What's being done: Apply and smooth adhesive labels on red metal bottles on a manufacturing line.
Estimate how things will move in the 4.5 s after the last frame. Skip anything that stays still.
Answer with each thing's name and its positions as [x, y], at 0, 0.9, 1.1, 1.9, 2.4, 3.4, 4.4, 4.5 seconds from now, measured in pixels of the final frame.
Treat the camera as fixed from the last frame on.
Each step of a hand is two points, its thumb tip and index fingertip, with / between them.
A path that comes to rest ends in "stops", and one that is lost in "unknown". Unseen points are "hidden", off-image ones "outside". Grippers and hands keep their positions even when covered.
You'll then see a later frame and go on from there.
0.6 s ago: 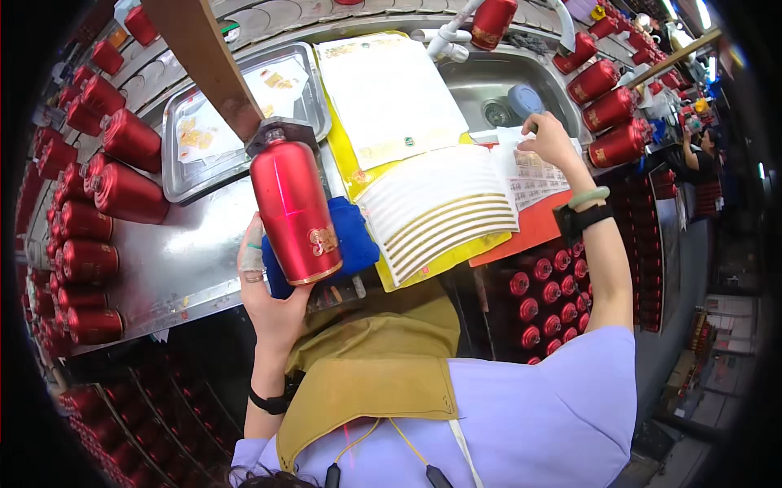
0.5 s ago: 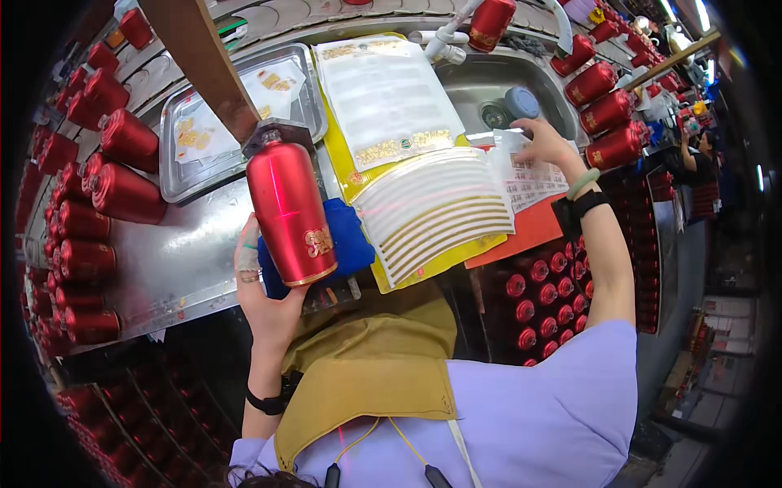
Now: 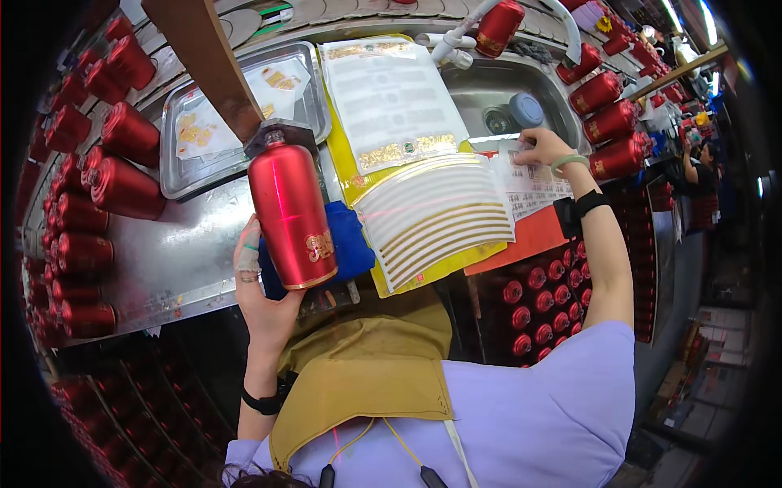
gold character decal label: [510, 151] [441, 93] [326, 181] [297, 199] stops
dark flat scraper: hidden [468, 96] [377, 164] [338, 162] [340, 167] [340, 166] [324, 260] [325, 259]
left hand: [303, 271]/[260, 221] [324, 272]/[262, 216] [319, 272]/[255, 218] [302, 218]/[272, 181] [305, 223]/[271, 181] [293, 217]/[270, 178] [279, 211]/[271, 182] [276, 211]/[269, 182]
right hand: [517, 162]/[519, 148] [447, 99]/[453, 95] [338, 184]/[346, 171] [285, 182]/[316, 162] [289, 178]/[315, 165] [287, 179]/[313, 163] [321, 248]/[317, 226] [322, 247]/[317, 225]

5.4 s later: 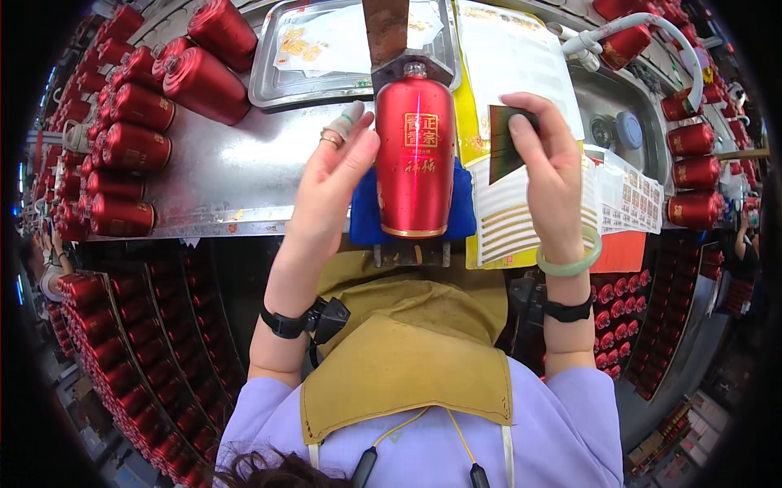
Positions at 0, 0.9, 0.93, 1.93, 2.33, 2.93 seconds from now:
dark flat scraper: [506, 139] [473, 127] [474, 127] [409, 228] [415, 253] [393, 81]
left hand: [370, 135]/[357, 108] [424, 162]/[383, 113] [423, 163]/[383, 113] [273, 153]/[311, 123] [268, 153]/[311, 122] [284, 147]/[331, 120]
right hand: [515, 120]/[502, 101] [422, 127]/[448, 110] [423, 127]/[448, 109] [430, 246]/[408, 238] [457, 242]/[431, 243] [426, 103]/[409, 89]

